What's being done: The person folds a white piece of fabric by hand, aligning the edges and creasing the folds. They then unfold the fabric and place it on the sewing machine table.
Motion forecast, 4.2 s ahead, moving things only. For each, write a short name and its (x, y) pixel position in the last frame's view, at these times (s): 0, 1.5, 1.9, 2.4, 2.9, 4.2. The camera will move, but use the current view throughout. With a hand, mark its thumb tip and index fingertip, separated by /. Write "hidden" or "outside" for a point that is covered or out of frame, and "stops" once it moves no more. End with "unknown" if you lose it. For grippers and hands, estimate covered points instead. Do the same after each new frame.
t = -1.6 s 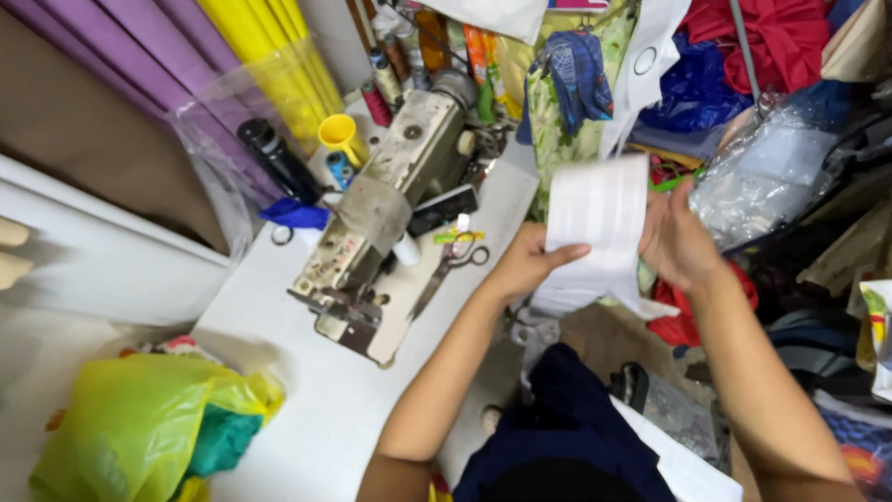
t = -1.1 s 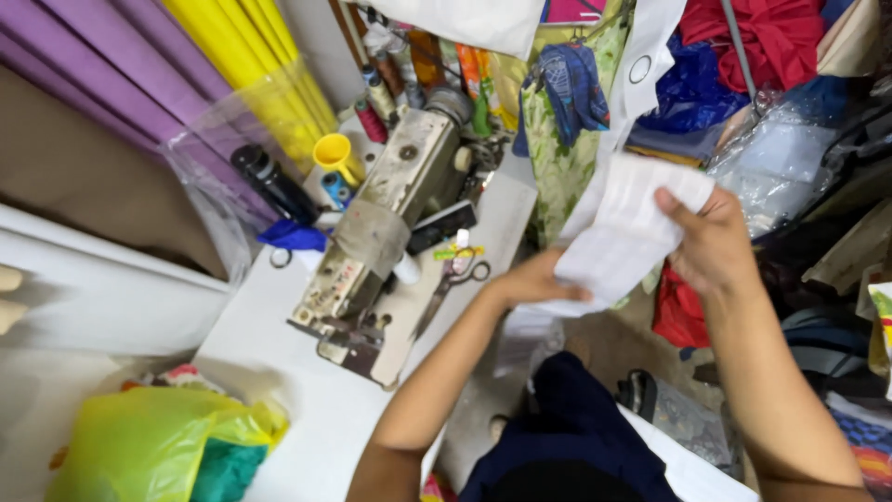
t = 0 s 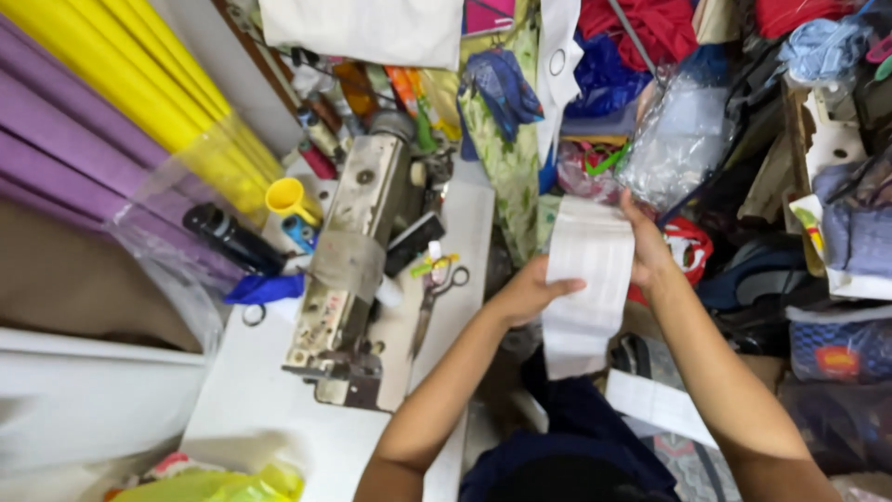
folded white fabric strip: (587, 279) (501, 336) (515, 319) hidden hidden hidden
long white fabric strip: (661, 407) (679, 421) (688, 408) (613, 279) (632, 321) (715, 321)
left hand: (587, 283)/(588, 264) (506, 346)/(495, 333) (505, 349)/(486, 332) (551, 328)/(541, 312) (523, 314)/(514, 290) (599, 276)/(592, 215)
right hand: (615, 190)/(583, 206) (661, 430)/(662, 462) (673, 429)/(677, 444) (565, 341)/(570, 343) (579, 360)/(600, 372) (661, 187)/(719, 120)

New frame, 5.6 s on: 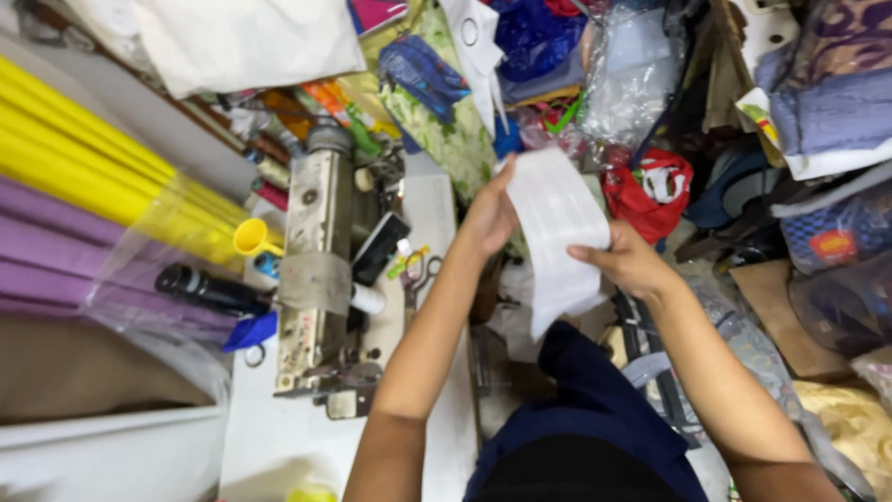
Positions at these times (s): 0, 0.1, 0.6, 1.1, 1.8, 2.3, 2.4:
long white fabric strip: (560, 234) (563, 258) (550, 248) (595, 283) (617, 166) (528, 253) (539, 265)
left hand: (516, 159)/(534, 160) (506, 205)/(564, 224) (532, 195)/(531, 184) (568, 358)/(567, 354) unknown
right hand: (570, 257)/(565, 243) (581, 215)/(577, 204) (573, 307)/(565, 294) (625, 194)/(611, 192) (638, 105)/(629, 105) (525, 254)/(515, 261) (529, 268)/(520, 279)

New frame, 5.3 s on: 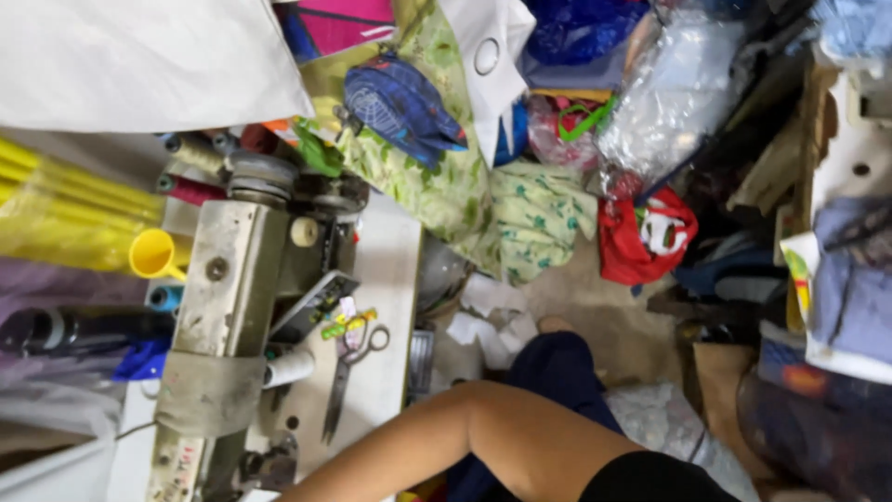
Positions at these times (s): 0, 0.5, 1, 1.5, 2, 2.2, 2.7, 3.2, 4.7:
folded white fabric strip: hidden hidden (269, 501) (354, 451) (331, 458) (322, 480) (344, 440) (375, 418) (436, 414)

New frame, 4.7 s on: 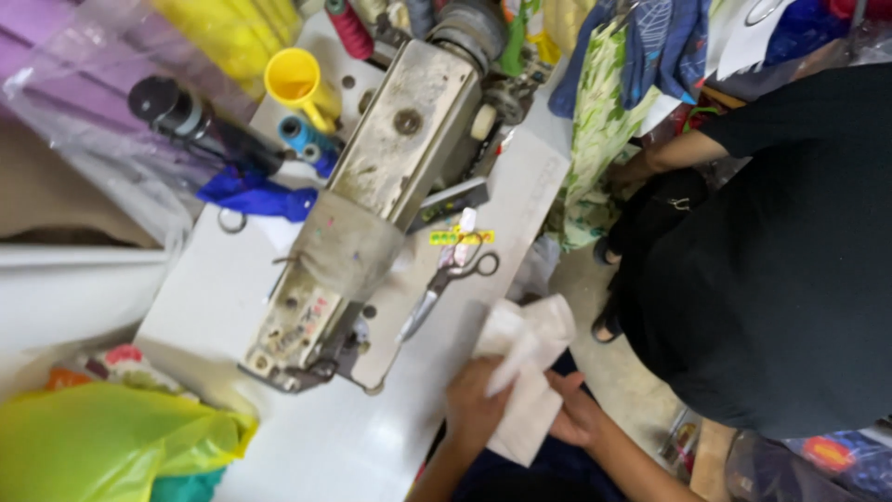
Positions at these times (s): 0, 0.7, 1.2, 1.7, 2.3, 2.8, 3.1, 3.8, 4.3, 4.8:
left hand: (518, 384)/(509, 369) (483, 349)/(439, 318) (475, 336)/(437, 313) (473, 336)/(432, 303) (481, 340)/(432, 300) (472, 337)/(429, 306) (469, 338)/(426, 308) (474, 336)/(433, 306) (468, 321)/(428, 295) (455, 383)/(407, 395)
right hand: (548, 374)/(519, 368) (537, 288)/(541, 272) (532, 323)/(533, 320) (549, 264)/(542, 251) (520, 219)/(514, 214) (514, 224)/(508, 221) (516, 224)/(505, 219) (584, 310)/(582, 313) (596, 269)/(587, 269) (523, 320)/(531, 331)

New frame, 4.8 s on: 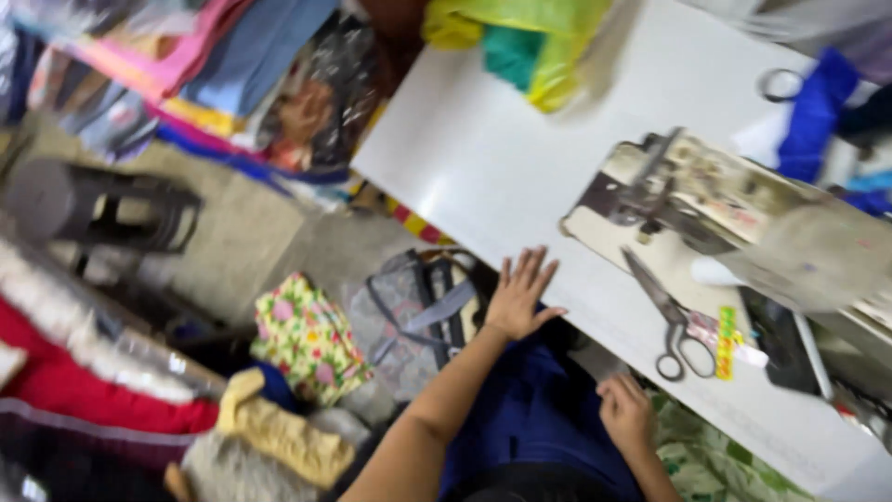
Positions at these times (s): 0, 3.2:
gray patterned bag with straps: (415, 318) (411, 358)
left hand: (564, 312)/(555, 261) (390, 372)/(392, 371)
right hand: (615, 390)/(601, 395) (560, 256)/(566, 234)

